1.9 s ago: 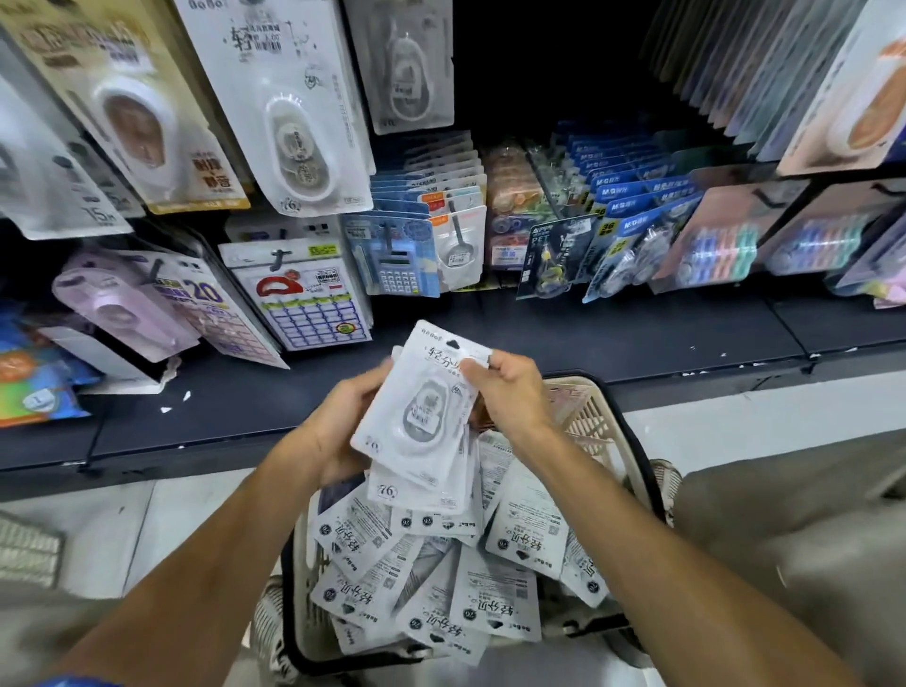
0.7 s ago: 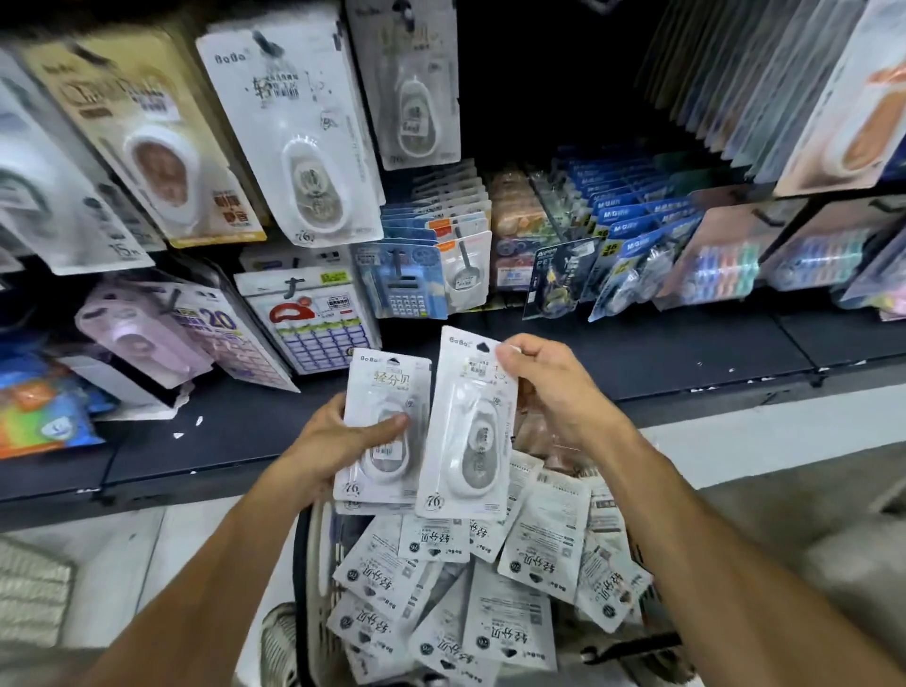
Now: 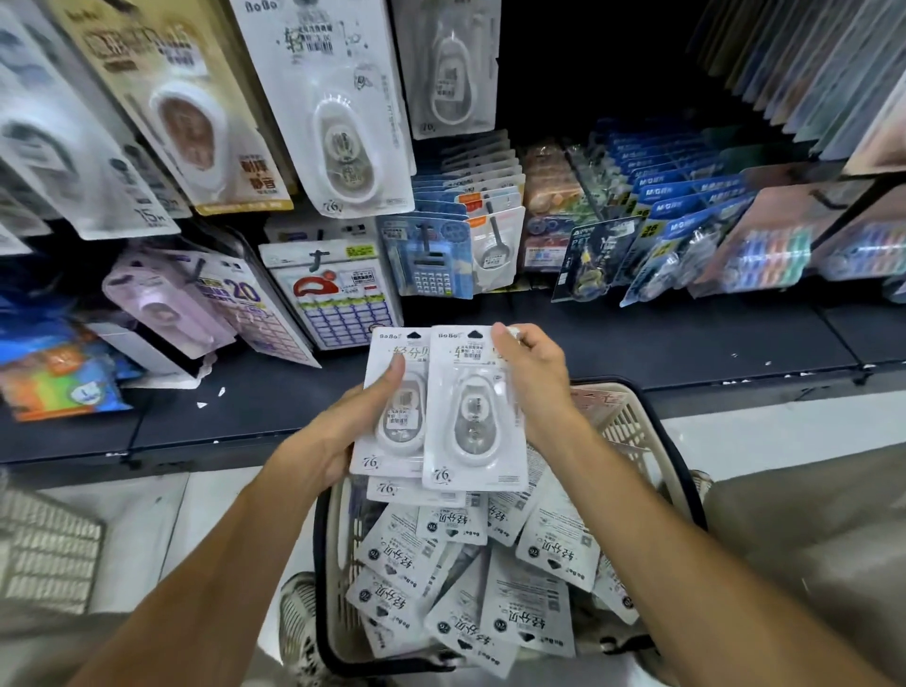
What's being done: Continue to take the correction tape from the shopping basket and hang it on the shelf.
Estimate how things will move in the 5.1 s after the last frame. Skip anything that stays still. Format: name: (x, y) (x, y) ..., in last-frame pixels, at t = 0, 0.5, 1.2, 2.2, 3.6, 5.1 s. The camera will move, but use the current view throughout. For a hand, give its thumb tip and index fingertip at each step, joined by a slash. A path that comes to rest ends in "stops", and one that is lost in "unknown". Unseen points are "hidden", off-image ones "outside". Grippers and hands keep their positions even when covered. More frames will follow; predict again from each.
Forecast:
stack of white correction tape packs: (396, 414) (384, 406) (376, 395) (403, 417) (313, 151) (327, 165)
white correction tape pack: (476, 411) (394, 410) (385, 399) hidden hidden hidden
white correction tape pack: hidden (459, 482) (448, 419) (414, 418) (330, 165) hidden
white correction tape pack: hidden (510, 472) (510, 472) (499, 477) (467, 76) outside
left hand: (416, 378)/(428, 392) (410, 407)/(390, 375) (413, 391)/(402, 359) (420, 409)/(398, 369) (306, 126)/(288, 56) (344, 140)/(322, 101)
right hand: (485, 333)/(489, 347) (466, 566)/(441, 489) (453, 345)/(449, 348) (517, 480)/(495, 458) (520, 31)/(549, 87) (380, 109)/(399, 69)

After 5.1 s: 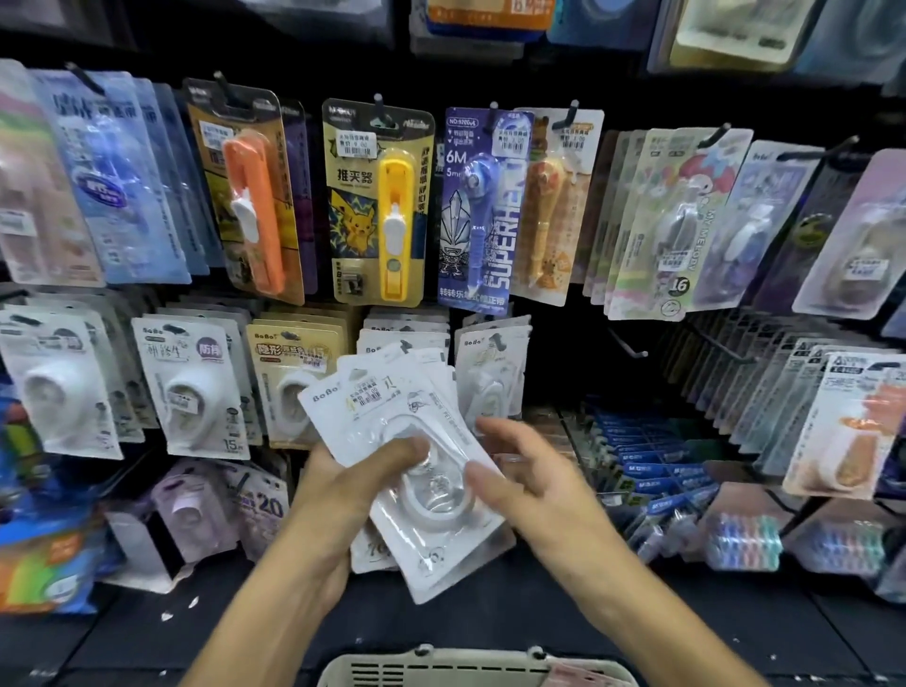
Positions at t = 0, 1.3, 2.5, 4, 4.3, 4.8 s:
stack of white correction tape packs: (413, 467) (392, 445) (379, 477) (406, 454) (379, 428) (365, 417)
white correction tape pack: hidden hidden (508, 499) (409, 458) (507, 423) (493, 401)
left hand: (432, 460)/(417, 420) (437, 449)/(389, 381) (392, 440)/(372, 383) (418, 419)/(383, 377) (364, 407)/(361, 378) (351, 399)/(349, 368)
right hand: (469, 469)/(474, 419) (460, 430)/(460, 420) (546, 468)/(546, 462) (427, 485)/(443, 449) (521, 443)/(526, 424) (512, 410)/(517, 397)

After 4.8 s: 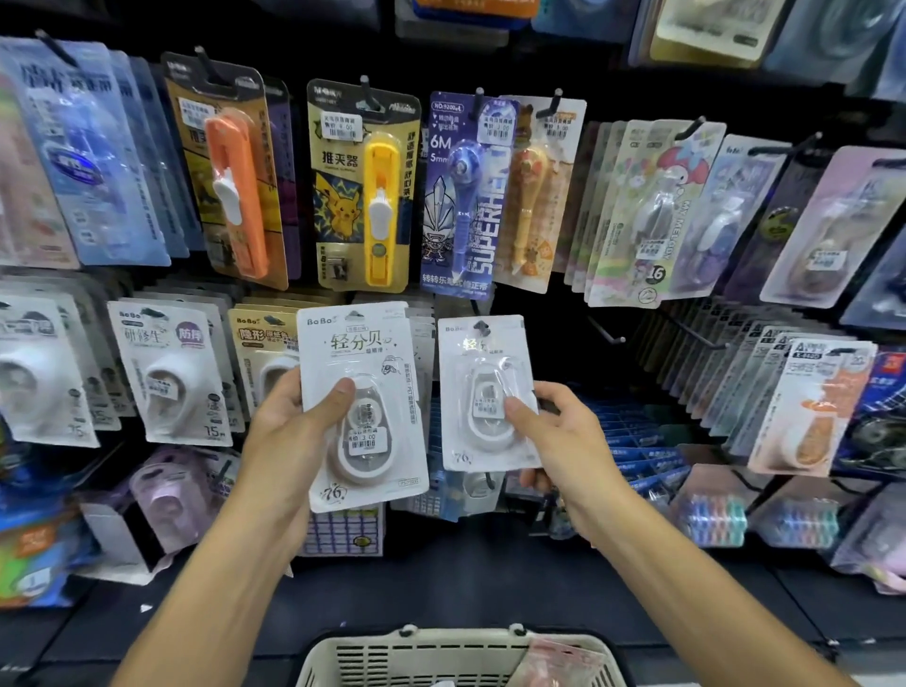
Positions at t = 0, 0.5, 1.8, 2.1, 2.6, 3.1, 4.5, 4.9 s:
stack of white correction tape packs: (362, 408) (438, 393) hidden hidden hidden hidden hidden hidden
white correction tape pack: (488, 394) hidden (469, 478) stops
left hand: (349, 389)/(348, 359) (416, 385)/(427, 354) outside outside/(416, 676) outside/(411, 678) outside (412, 674)/(364, 638) (409, 621)/(391, 625)
right hand: (506, 403)/(510, 390) (456, 437)/(462, 408) outside (458, 684)/(445, 686) outside (491, 663)/(490, 668) outside (459, 685)/outside

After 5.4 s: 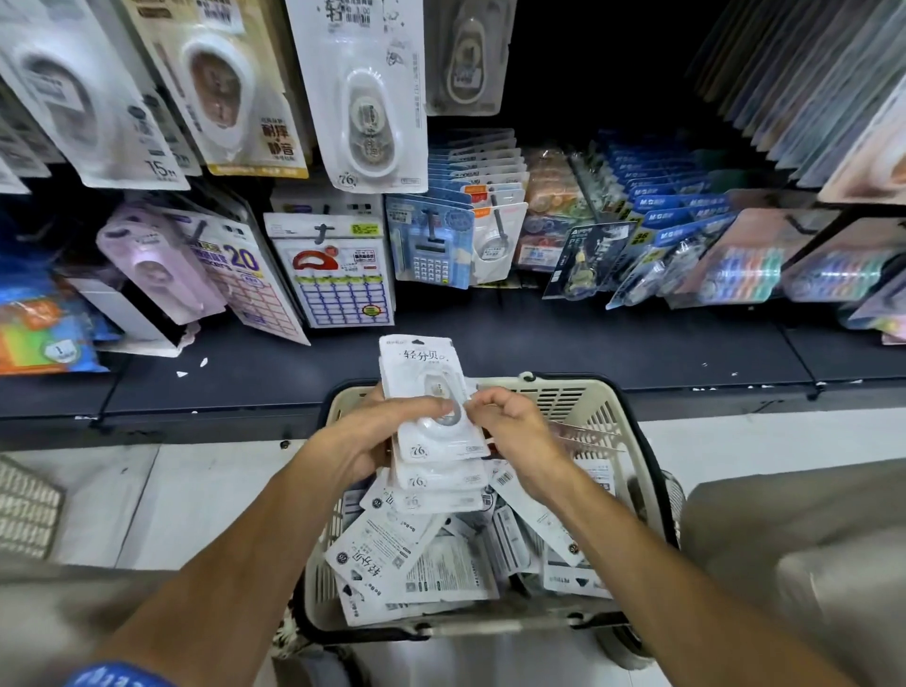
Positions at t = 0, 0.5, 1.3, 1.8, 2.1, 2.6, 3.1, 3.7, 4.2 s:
stack of white correction tape packs: (432, 421) (407, 418) (449, 406) (423, 258) (341, 147) (371, 117) (353, 165) (390, 147) (366, 174)
white correction tape pack: hidden hidden (519, 412) (527, 168) (507, 76) outside hidden hidden hidden
white correction tape pack: hidden hidden hidden hidden hidden hidden (524, 73) (366, 41) (517, 70)
left hand: (463, 420)/(446, 397) (429, 431)/(402, 385) (475, 411)/(466, 367) (446, 258)/(413, 194) (353, 92)/(320, 27) (385, 42)/outside (384, 87)/(349, 14) (401, 39)/(364, 4) (369, 104)/outside
right hand: (466, 408)/(460, 417) (562, 484)/(543, 467) (492, 343)/(506, 325) (532, 183)/(518, 168) (526, 60)/(525, 56) (461, 15)/(476, 13) (541, 102)/(557, 105) (423, 73)/(444, 71) (537, 101)/(539, 107)

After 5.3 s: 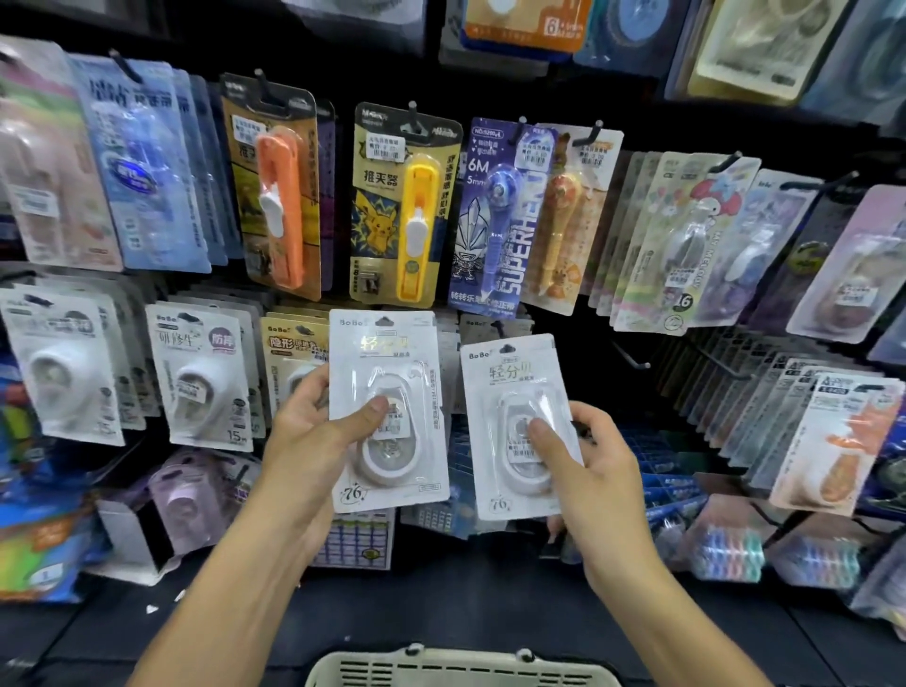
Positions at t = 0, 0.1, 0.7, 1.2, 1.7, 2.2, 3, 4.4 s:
stack of white correction tape packs: (388, 411) (391, 415) (433, 416) (416, 385) stops
white correction tape pack: (520, 426) (515, 413) (505, 363) hidden hidden hidden hidden hidden
white correction tape pack: hidden hidden hidden (526, 433) (501, 366) stops
left hand: (389, 409)/(369, 363) (388, 413)/(369, 370) (430, 410)/(420, 366) (431, 442)/(419, 365) (427, 431)/(415, 357) outside outside/(402, 675) outside/(321, 652)
right hand: (534, 412)/(546, 401) (531, 404)/(543, 395) (446, 455)/(458, 423) (553, 453)/(549, 438) (521, 420)/(550, 392) outside outside/(396, 637) outside

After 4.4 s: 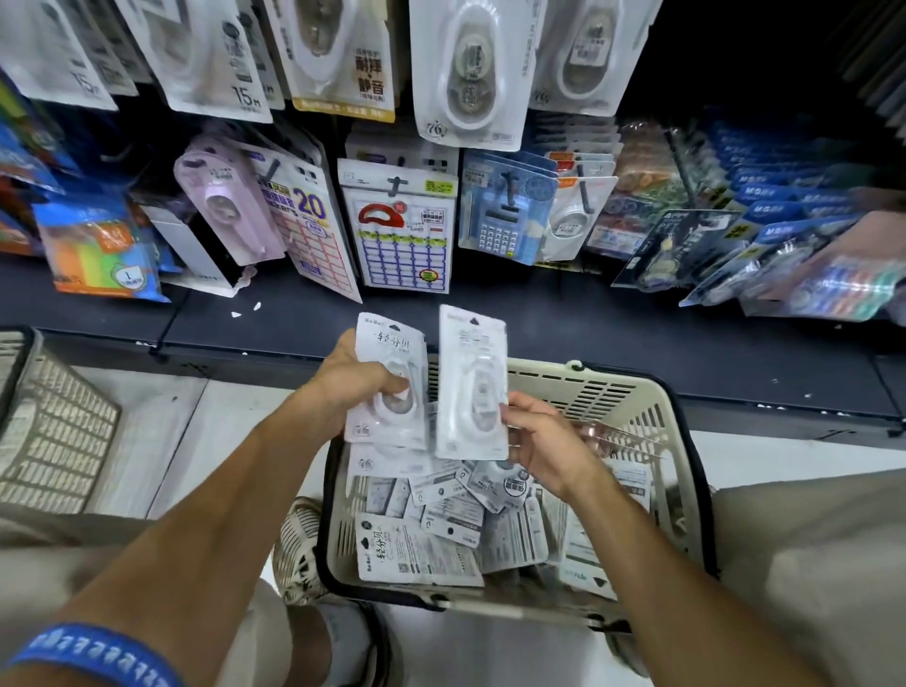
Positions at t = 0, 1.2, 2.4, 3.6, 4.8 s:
stack of white correction tape packs: (389, 397) (374, 355) (530, 376) (468, 370) (485, 305)
left hand: (406, 372)/(391, 342) (399, 356)/(354, 301) (567, 353)/(531, 327) (501, 361)/(462, 320) (514, 290)/(475, 242)
right hand: (489, 412)/(478, 411) (389, 519)/(399, 491) (582, 362)/(568, 370) (582, 510)/(577, 495) (605, 421)/(582, 413)

